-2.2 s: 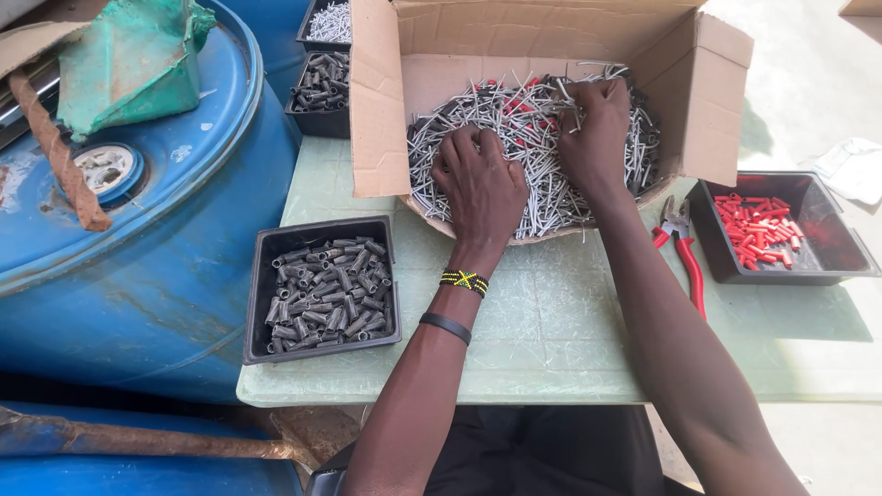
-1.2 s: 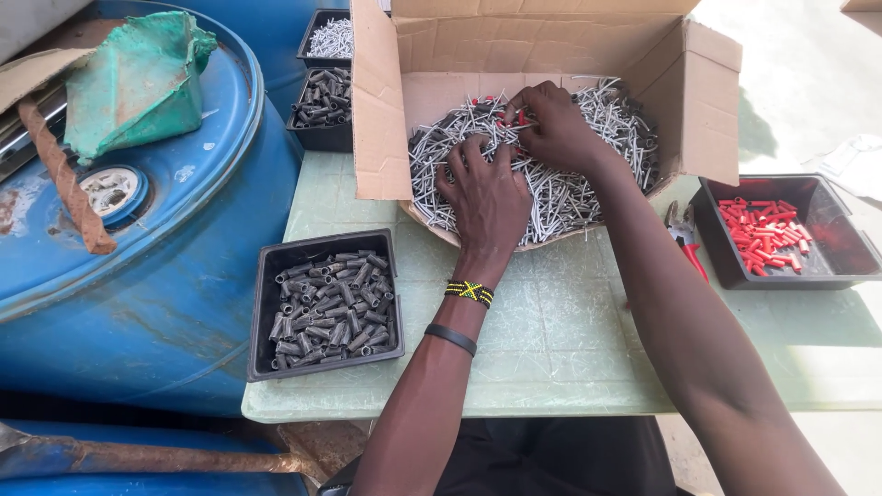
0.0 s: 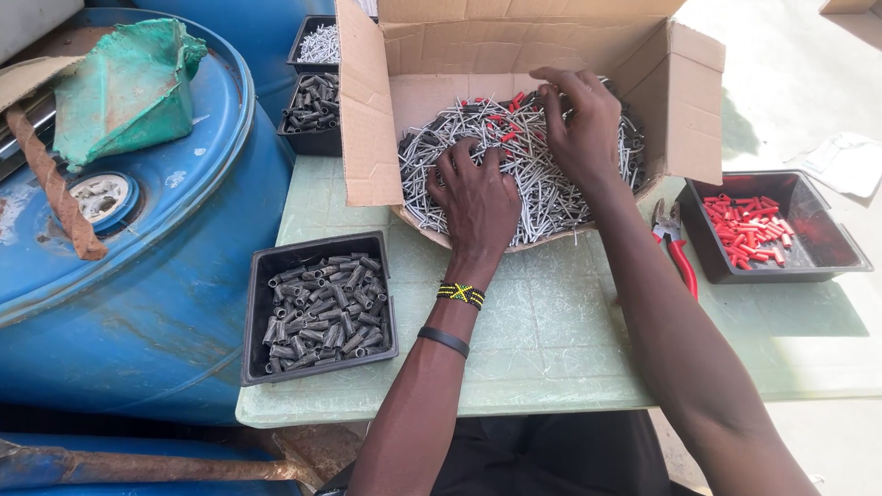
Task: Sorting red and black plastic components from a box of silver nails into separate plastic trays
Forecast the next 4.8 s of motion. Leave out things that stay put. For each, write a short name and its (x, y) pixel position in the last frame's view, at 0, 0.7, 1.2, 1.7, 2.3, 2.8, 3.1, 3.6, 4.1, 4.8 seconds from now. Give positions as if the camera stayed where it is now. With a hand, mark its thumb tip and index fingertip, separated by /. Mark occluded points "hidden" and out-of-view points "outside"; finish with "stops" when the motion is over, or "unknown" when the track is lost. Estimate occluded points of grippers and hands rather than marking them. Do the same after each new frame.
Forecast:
red plastic sleeve: (509, 136) (515, 137) (585, 102) (845, 132) hidden hidden hidden hidden hidden hidden
red plastic sleeve: hidden hidden hidden hidden (521, 148) (654, 82) (835, 112) hidden hidden hidden
left hand: (497, 182)/(501, 160) (495, 183)/(501, 163) (501, 177)/(504, 157) (498, 183)/(506, 163) (508, 160)/(511, 136) (509, 176)/(512, 145) (510, 177)/(514, 146) (510, 180)/(511, 152) stops
right hand: (545, 87)/(533, 74) (518, 140)/(508, 128) (582, 112)/(566, 110) (824, 123)/(859, 86) (523, 160)/(512, 146) (650, 100)/(628, 90) (822, 116)/(829, 78) (520, 111)/(516, 102) (469, 119)/(466, 107) (490, 117)/(492, 111)

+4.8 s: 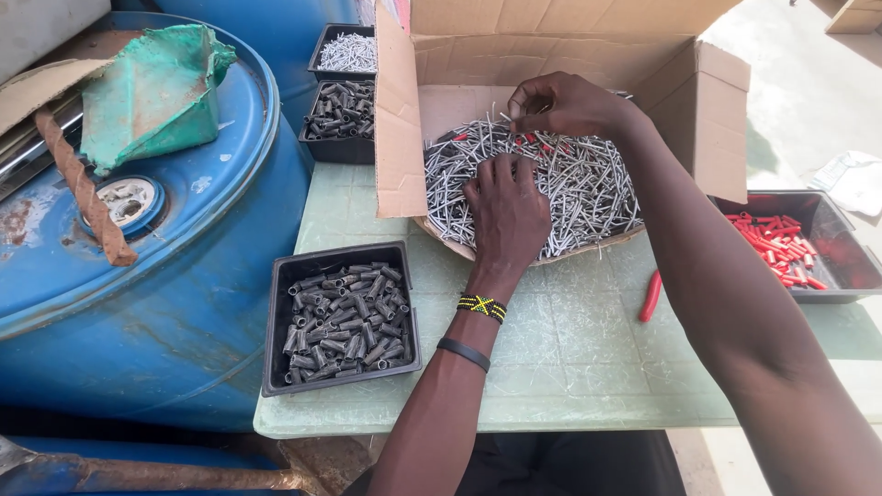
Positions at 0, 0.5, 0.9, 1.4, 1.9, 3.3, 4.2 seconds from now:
silver nail: (506, 117) (516, 101) (546, 132) hidden hidden hidden hidden
red plastic sleeve: hidden hidden hidden hidden hidden (543, 144) (553, 117)
left hand: (533, 193)/(532, 170) (533, 192)/(530, 171) (531, 193)/(537, 169) (532, 193)/(539, 170) (533, 194)/(532, 171) (521, 187)/(522, 155) (534, 184)/(532, 162)
right hand: (511, 129)/(514, 123) (524, 115)/(522, 115) (557, 107)/(543, 109) (548, 133)/(535, 121) (530, 144)/(528, 136) (546, 142)/(539, 151) (553, 122)/(545, 132)

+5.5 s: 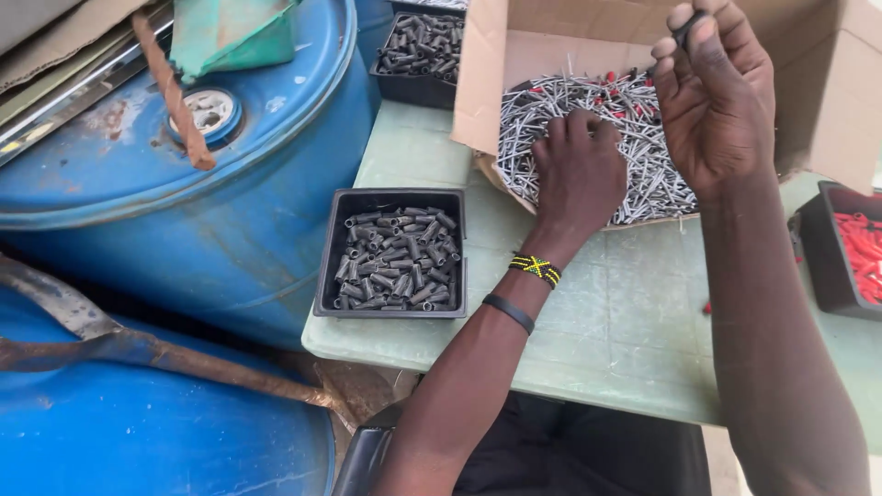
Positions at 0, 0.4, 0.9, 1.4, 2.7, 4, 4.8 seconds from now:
black plastic sleeve: (688, 29) (474, 129) hidden hidden hidden hidden hidden
left hand: (614, 152)/(610, 139) (599, 147)/(600, 132) (602, 158)/(616, 160) (611, 159)/(610, 147) (612, 165)/(615, 129) (619, 112)/(631, 105) (599, 122)/(621, 110)
right hand: (699, 28)/(699, 11) (473, 140)/(461, 111) (474, 148)/(444, 132) (635, 84)/(627, 69) (691, 108)/(666, 101) (677, 114)/(667, 108) (671, 119)/(668, 112)

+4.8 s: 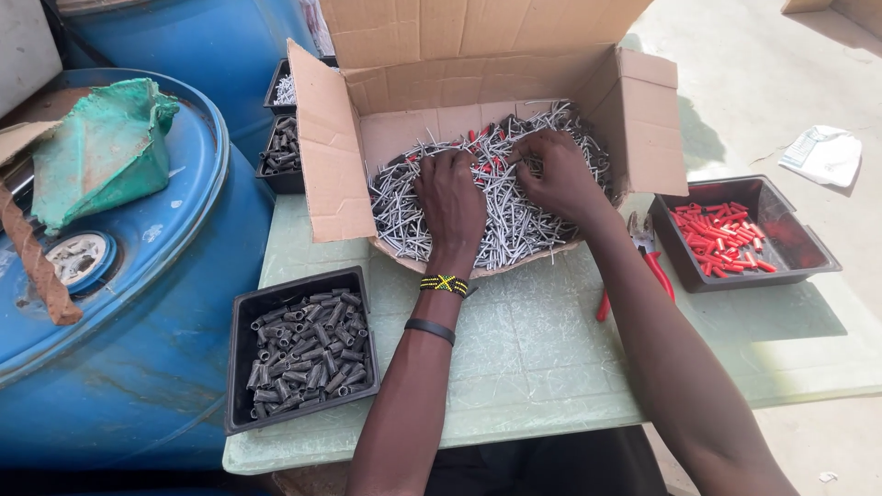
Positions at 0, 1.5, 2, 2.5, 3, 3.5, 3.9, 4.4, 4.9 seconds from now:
left hand: (461, 180)/(475, 167) (492, 166)/(497, 158) (479, 183)/(485, 173) (475, 180)/(482, 171) (476, 178)/(481, 165) (471, 167)/(478, 147) (481, 175)/(485, 160) (490, 177)/(495, 170) (479, 185)/(491, 165)
right hand: (515, 166)/(512, 161) (534, 141)/(532, 143) (546, 212)/(554, 198) (522, 169)/(528, 158) (382, 286)/(368, 264) (508, 138)/(499, 135) (484, 173)/(486, 172) (717, 107)/(699, 112) (650, 95)/(617, 111)

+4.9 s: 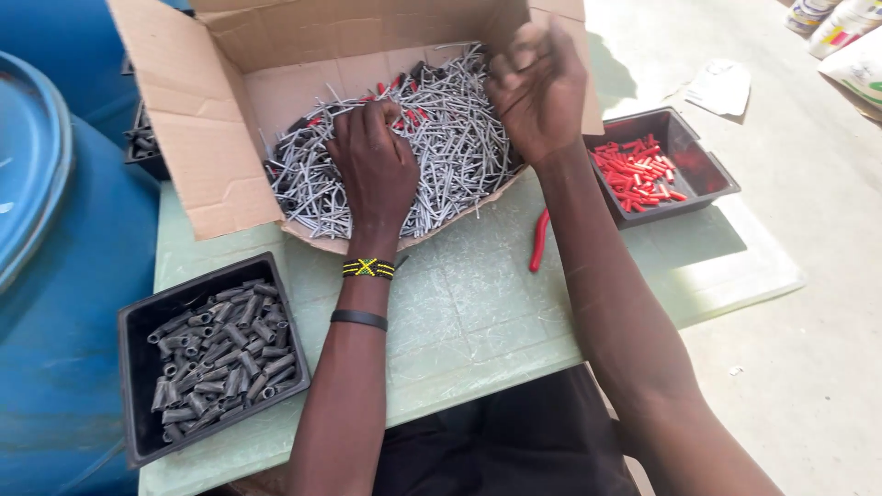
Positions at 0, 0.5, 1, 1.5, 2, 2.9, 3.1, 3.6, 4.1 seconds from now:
left hand: (389, 142)/(399, 117) (375, 143)/(350, 108) (381, 142)/(362, 102) (377, 143)/(367, 101) (372, 148)/(375, 112) (368, 142)/(368, 115) stops
right hand: (554, 21)/(523, 42) (396, 117)/(391, 100) (402, 126)/(388, 105) (401, 130)/(388, 111) (458, 55)/(443, 53) (532, 121)/(525, 116) (522, 145)/(511, 119) stops

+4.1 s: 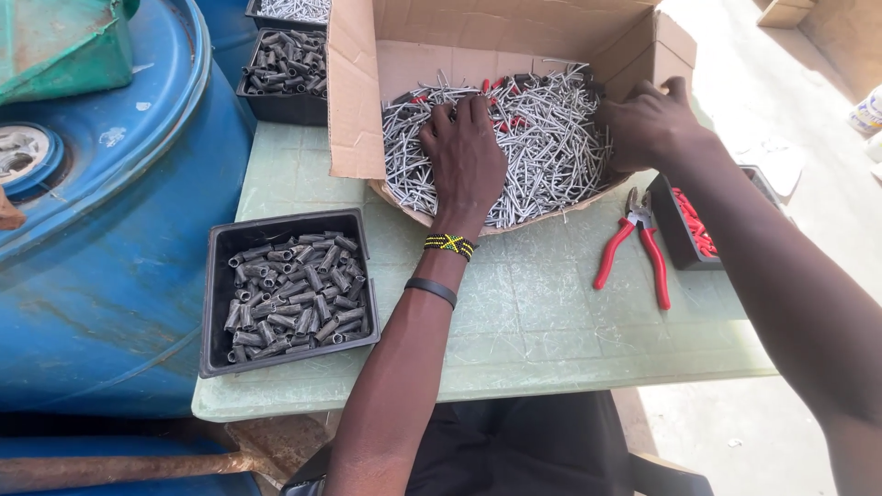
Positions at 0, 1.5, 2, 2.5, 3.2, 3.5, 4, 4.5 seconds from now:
bunch of black plastic sleeves: hidden hidden (418, 76) (369, 147) hidden hidden hidden hidden
left hand: (480, 127)/(486, 105) (478, 128)/(482, 109) (490, 117)/(479, 79) (486, 135)/(485, 104) stops
right hand: (621, 161)/(609, 133) (622, 68)/(597, 73) (419, 111)/(424, 88) (386, 162)/(385, 148) (378, 237)/(358, 258) (534, 87)/(527, 86) (528, 119)/(515, 129) (528, 119)/(517, 118)

